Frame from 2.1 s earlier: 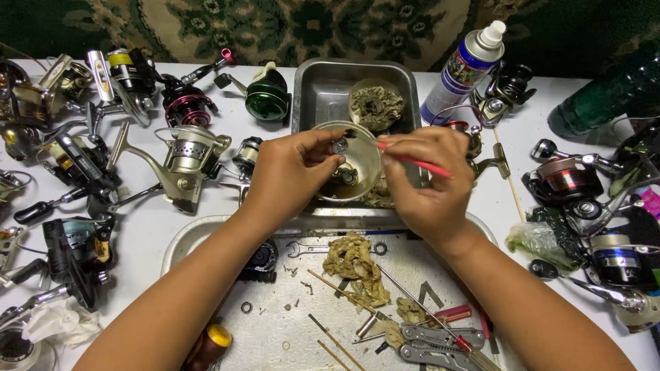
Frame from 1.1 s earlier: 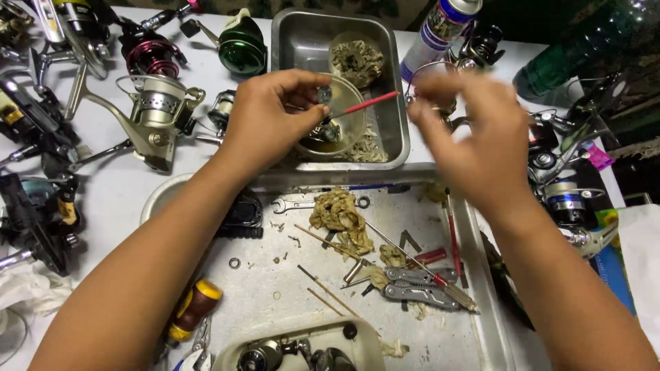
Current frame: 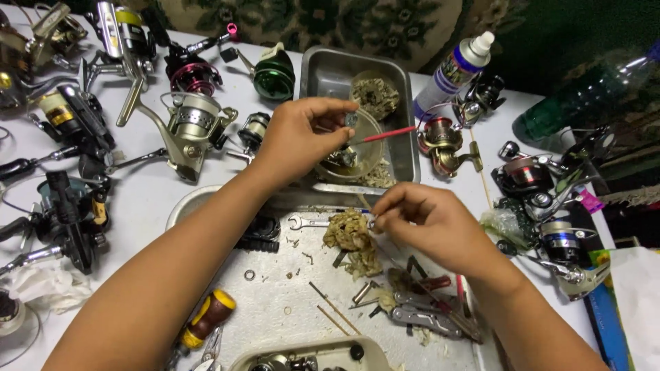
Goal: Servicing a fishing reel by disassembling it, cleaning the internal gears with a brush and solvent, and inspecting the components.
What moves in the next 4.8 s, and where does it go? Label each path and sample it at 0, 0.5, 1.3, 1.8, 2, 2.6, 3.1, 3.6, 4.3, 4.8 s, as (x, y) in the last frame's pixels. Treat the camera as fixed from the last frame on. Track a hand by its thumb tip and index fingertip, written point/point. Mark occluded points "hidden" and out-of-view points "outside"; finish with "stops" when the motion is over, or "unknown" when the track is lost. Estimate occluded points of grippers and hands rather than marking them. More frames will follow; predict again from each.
small grey metal gear: (351, 120) (356, 122) (360, 127) (361, 130) (360, 133) (365, 138) (364, 135) (362, 127) stops
thin wooden stick: (397, 250) (421, 108) (406, 104) (405, 112) (401, 120) (407, 117) (403, 130) (417, 116) (409, 122) (413, 117)
left hand: (351, 134)/(354, 105) (354, 139)/(356, 109) (362, 145)/(360, 115) (364, 145)/(363, 118) (364, 150)/(364, 122) (364, 154)/(369, 127) (365, 149)/(366, 123) (367, 147)/(365, 119) stops
right hand: (387, 225)/(372, 212) (408, 115)/(410, 98) (391, 112)/(394, 102) (387, 115)/(391, 108) (379, 121)/(383, 117) (389, 119)/(385, 119) (388, 125)/(386, 126) (397, 118)/(403, 116) (391, 120)/(397, 117) (393, 118)/(401, 113)

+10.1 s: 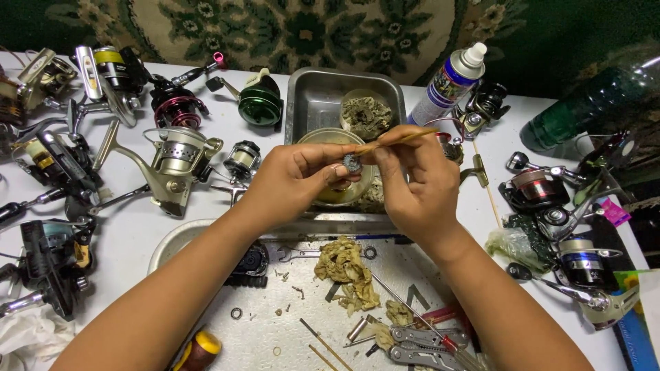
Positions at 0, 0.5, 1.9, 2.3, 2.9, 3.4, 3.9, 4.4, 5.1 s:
small grey metal gear: (352, 163) (352, 160) (338, 150) (334, 145) (332, 137) (337, 142) (356, 156) (377, 178) (378, 175)
thin wooden stick: (397, 140) (395, 149) (402, 137) (399, 133) hidden hidden (416, 291) stops
stained crumpled tissue: (341, 261) (341, 261) (341, 261) (341, 261) (341, 261) (341, 261) (359, 225) (369, 212) (369, 209)
left hand: (343, 170)/(356, 148) (343, 169)/(354, 144) (339, 153)/(335, 142) (337, 154)/(331, 130) (333, 141)/(332, 139) (334, 148)/(338, 126) (352, 170)/(353, 142) (370, 186)/(379, 167) (369, 181)/(376, 169)
right hand: (382, 148)/(382, 143) (380, 152)/(383, 147) (383, 145)/(388, 139) (382, 139)/(386, 134) (408, 221)/(387, 214) (377, 288)/(380, 273) (371, 215)/(387, 207) (384, 185)/(387, 170) (382, 180)/(388, 166)

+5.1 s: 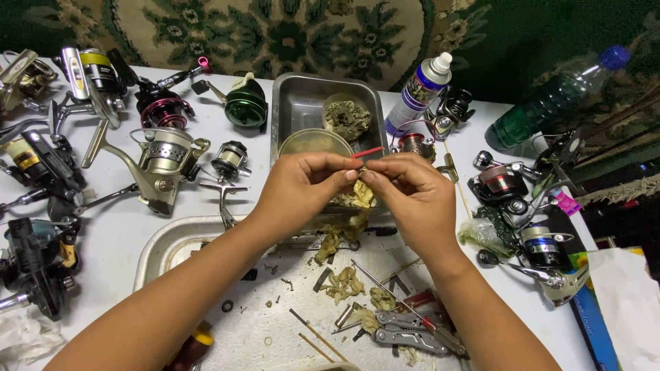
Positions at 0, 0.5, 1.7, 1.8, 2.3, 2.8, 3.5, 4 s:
stained crumpled tissue: (354, 201) (349, 216) (350, 204) (352, 207) (350, 210) (349, 205) (345, 202) (343, 212)
left hand: (353, 174)/(359, 164) (368, 197)/(365, 166) (353, 180)/(360, 164) (354, 186)/(362, 170) (352, 182)/(359, 171) (341, 181)/(356, 170) (339, 178)/(341, 170) (348, 180)/(359, 164)
right hand: (365, 173)/(370, 160) (355, 182)/(357, 172) (358, 187)/(362, 163) (360, 184)/(365, 167) (360, 188)/(363, 170) (374, 183)/(370, 172) (379, 181)/(376, 162) (362, 184)/(351, 168)

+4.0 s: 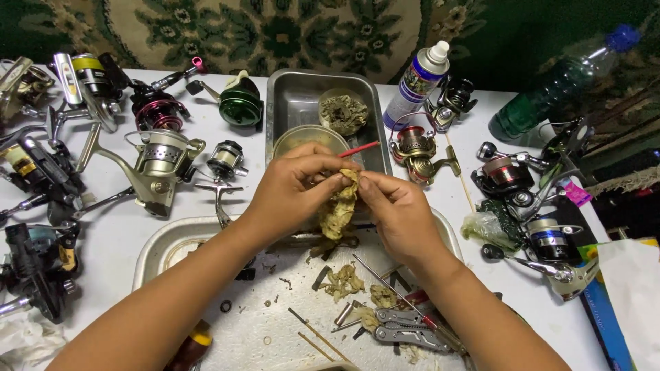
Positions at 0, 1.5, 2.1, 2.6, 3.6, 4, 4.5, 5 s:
stained crumpled tissue: (339, 208) (349, 212) (351, 217) (348, 215) (346, 212) (344, 212) (349, 208) (353, 211)
left hand: (342, 176)/(353, 160) (352, 183)/(355, 154) (354, 194)/(360, 165) (346, 186)/(351, 172) (349, 187)/(356, 167) (348, 179)/(353, 164) (339, 170)/(349, 165) (347, 173)/(359, 168)
right hand: (357, 179)/(346, 164) (362, 180)/(351, 168) (357, 178)/(350, 172) (362, 184)/(356, 169) (353, 187)/(354, 169) (355, 187)/(355, 162) (353, 188)/(360, 169) (360, 184)/(358, 174)

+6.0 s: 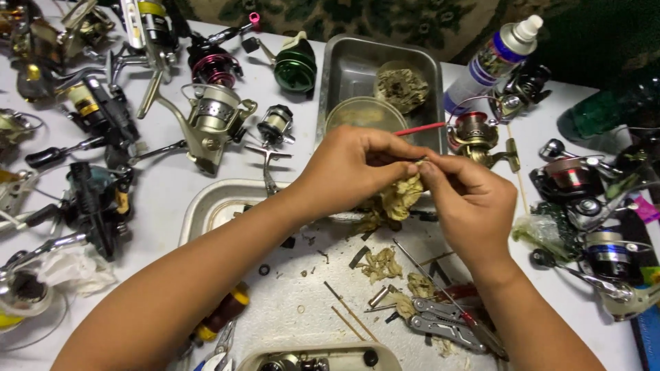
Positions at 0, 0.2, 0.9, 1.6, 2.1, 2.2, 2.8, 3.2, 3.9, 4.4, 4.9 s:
small grey metal gear: (420, 163) (424, 149) (287, 116) (307, 135) (402, 143) (402, 156) (393, 193) (391, 195) (392, 213) (390, 223) (383, 220)
stained crumpled tissue: (400, 196) (407, 184) hidden hidden (385, 259) stops
black reel body with metal foot: (270, 198) (270, 198) (252, 239) (299, 247) (377, 236) (378, 233) (386, 235) stops
red-handled brush: hidden (488, 268) (488, 268) (488, 268) (488, 268) (488, 268) (488, 268) (487, 272) (563, 256) (522, 218) (530, 213)
left hand: (417, 174)/(425, 155) (417, 158)/(432, 135) (292, 118)/(301, 103) (307, 146)/(322, 108) (395, 151)/(413, 119) (395, 170)/(411, 136) (392, 206)/(401, 177) (381, 207)/(396, 181) (386, 227)/(398, 203) (380, 231)/(394, 213) (378, 232)/(385, 213)
right hand: (424, 168)/(426, 157) (428, 165)/(439, 135) (280, 244)/(265, 201) (309, 262)/(299, 217) (389, 256)/(384, 226) (388, 255)/(385, 225) (492, 236)/(493, 224) (495, 274)/(483, 265) (542, 242)/(540, 239) (496, 225)/(503, 222) (504, 218)/(510, 218)

